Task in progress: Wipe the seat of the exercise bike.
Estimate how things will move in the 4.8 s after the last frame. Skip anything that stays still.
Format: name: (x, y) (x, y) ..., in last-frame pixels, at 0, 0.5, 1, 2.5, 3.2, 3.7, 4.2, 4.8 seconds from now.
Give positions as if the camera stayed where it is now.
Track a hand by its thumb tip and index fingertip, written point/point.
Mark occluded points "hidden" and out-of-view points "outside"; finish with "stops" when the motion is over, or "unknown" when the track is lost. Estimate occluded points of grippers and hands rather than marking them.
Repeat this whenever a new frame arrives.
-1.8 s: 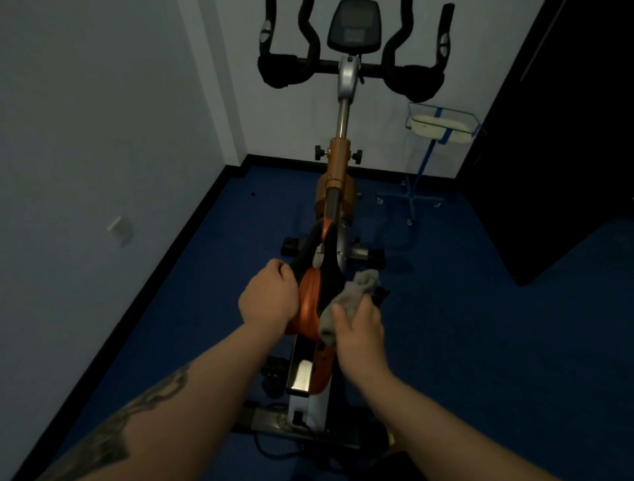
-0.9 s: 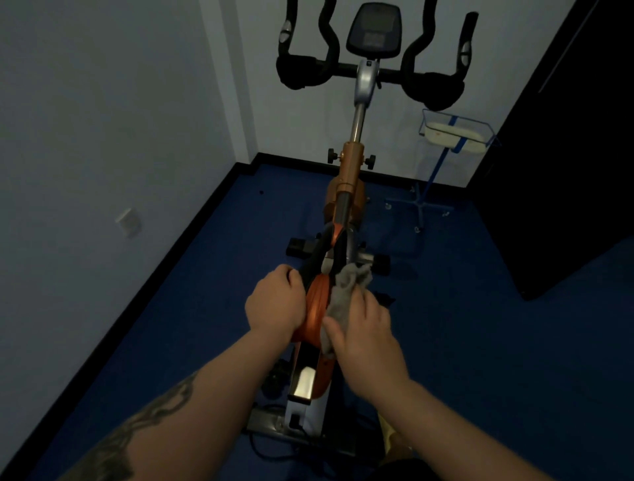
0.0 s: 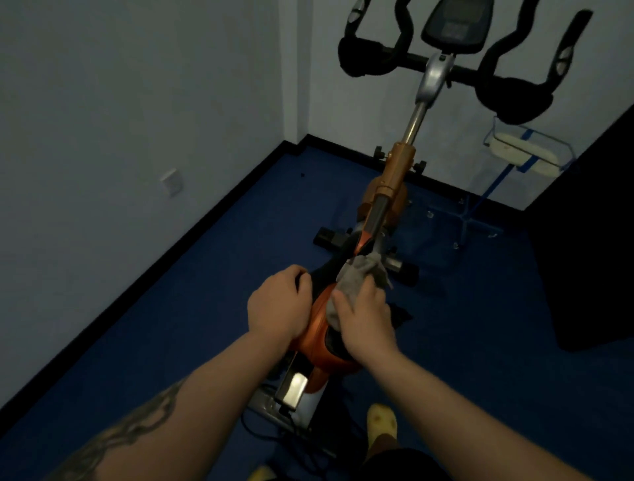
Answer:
gray cleaning cloth: (355, 281) (349, 249) (335, 264) (345, 240) (366, 235) (362, 276) (349, 293) (349, 271)
left hand: (302, 269)/(308, 272) (279, 276)/(284, 273) (263, 300)/(261, 293) (263, 301)/(264, 292) (269, 298)/(266, 284) (265, 301)/(268, 284) (279, 292)/(285, 274) (285, 293)/(292, 273)
right hand: (337, 287)/(364, 272) (347, 229)/(347, 235) (336, 254)/(330, 248) (343, 248)/(341, 234) (363, 229)/(374, 231) (349, 277)/(360, 274) (329, 321)/(356, 289) (329, 290)/(363, 266)

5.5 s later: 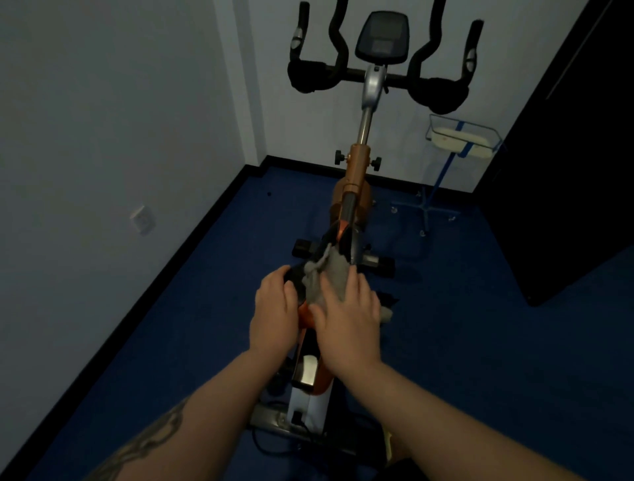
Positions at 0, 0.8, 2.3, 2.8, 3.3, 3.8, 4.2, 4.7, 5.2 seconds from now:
gray cleaning cloth: (332, 279) (348, 262) (288, 291) (300, 322) (294, 319) (293, 328) (295, 316) (310, 263) (320, 248)
left hand: (287, 280)/(289, 263) (283, 280)/(287, 264) (362, 286)/(272, 322) (355, 287)/(314, 300) (354, 288)/(316, 295) (350, 287)/(327, 294) (351, 287)/(323, 292) (353, 289)/(333, 290) (348, 288)/(305, 324)
right hand: (316, 300)/(325, 268) (344, 254)/(346, 261) (280, 297)/(261, 301) (306, 334)/(300, 335) (300, 338)/(291, 335) (289, 340)/(297, 325) (298, 331)/(293, 329) (286, 266)/(282, 268) (302, 264)/(296, 261)

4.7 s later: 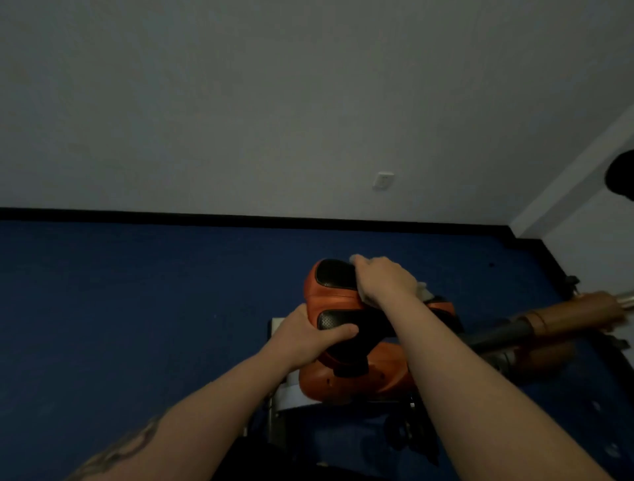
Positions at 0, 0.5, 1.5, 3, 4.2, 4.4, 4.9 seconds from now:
gray cleaning cloth: (381, 292) (406, 297) (406, 287) (409, 317) (411, 316) (371, 299) (359, 297)
left hand: (357, 330)/(350, 311) (353, 320)/(312, 302) (348, 251)/(347, 263) (360, 265)/(376, 272) (360, 266)/(377, 274) (360, 265)/(378, 273) (355, 262)/(377, 271)
right hand: (362, 266)/(363, 268) (376, 283)/(381, 281) (408, 274)/(411, 297) (393, 305)/(419, 329) (396, 300)/(419, 329) (340, 290)/(382, 299) (333, 281)/(372, 295)

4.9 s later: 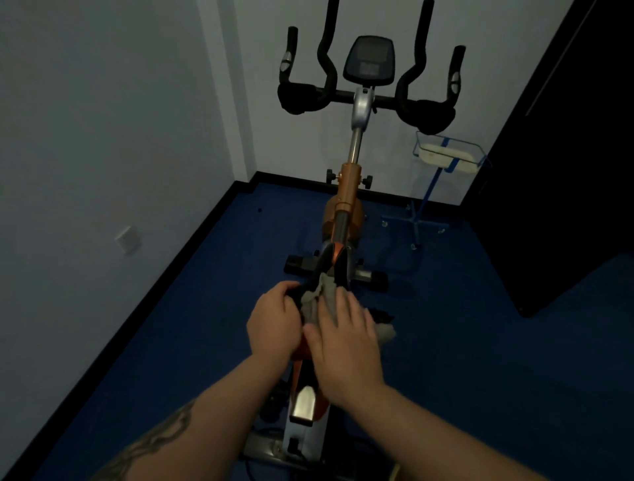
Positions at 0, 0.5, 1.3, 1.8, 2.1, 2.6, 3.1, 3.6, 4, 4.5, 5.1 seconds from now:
gray cleaning cloth: (327, 303) (348, 296) (350, 313) (338, 285) (338, 267) (321, 266) (312, 275) (311, 274) (316, 250) (337, 250) (345, 279)
left hand: (281, 295)/(296, 280) (284, 294)/(296, 279) (283, 296)/(296, 280) (283, 298)/(296, 283) (282, 298)/(295, 284) (267, 305)/(273, 301) (274, 313)/(263, 306) (274, 312)/(264, 307) (274, 310)/(263, 304) (286, 305)/(281, 290) (287, 302)/(288, 288)
right hand: (310, 319)/(322, 293) (346, 301)/(348, 295) (334, 330)/(352, 301) (326, 298)/(349, 273) (326, 276)/(346, 258) (305, 273)/(302, 276) (285, 294)/(282, 299) (310, 291)/(294, 292) (320, 252)/(317, 256) (335, 240)/(343, 246) (335, 290)/(342, 278)

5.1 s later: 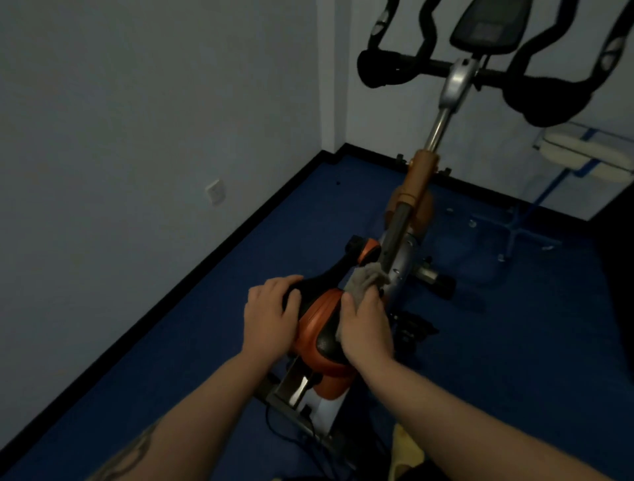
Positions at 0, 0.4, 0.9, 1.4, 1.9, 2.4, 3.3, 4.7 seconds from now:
gray cleaning cloth: (363, 283) (334, 286) (335, 295) (351, 290) (359, 288) (361, 269) (342, 256) (300, 288)
left hand: (295, 290)/(302, 276) (289, 290)/(300, 276) (291, 287)/(303, 275) (298, 275)/(304, 279) (297, 276)/(306, 279) (295, 275)/(306, 279) (274, 320)/(265, 308) (275, 325)/(260, 320)
right hand: (346, 291)/(363, 280) (310, 298)/(336, 273) (314, 301)/(336, 281) (338, 305)/(365, 290) (348, 293)/(363, 297) (345, 279)/(374, 267) (336, 256)/(324, 251) (287, 283)/(283, 286)

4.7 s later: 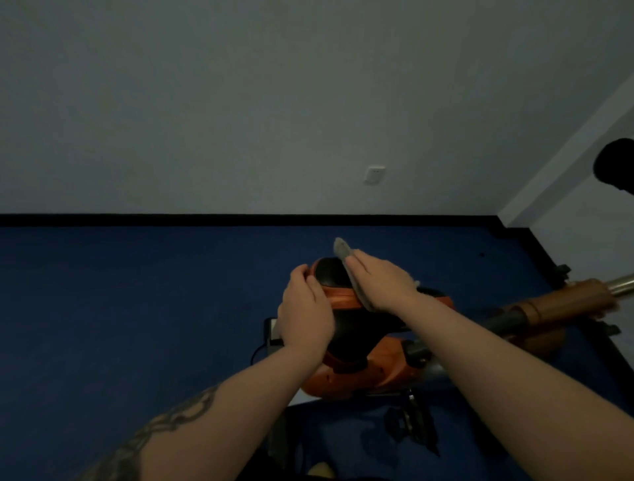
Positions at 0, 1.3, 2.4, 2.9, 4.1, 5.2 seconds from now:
gray cleaning cloth: (355, 273) (296, 274) (401, 280) (425, 283) (396, 336) (420, 306)
left hand: (313, 272)/(308, 262) (349, 320)/(324, 322) (361, 266)/(362, 264) (363, 265)/(357, 265) (353, 260)/(366, 267) (357, 264)/(367, 268)
right hand: (349, 259)/(346, 260) (288, 269)/(305, 281) (388, 273)/(387, 285) (413, 289)/(429, 283) (399, 322)/(397, 332) (404, 292)/(436, 311)

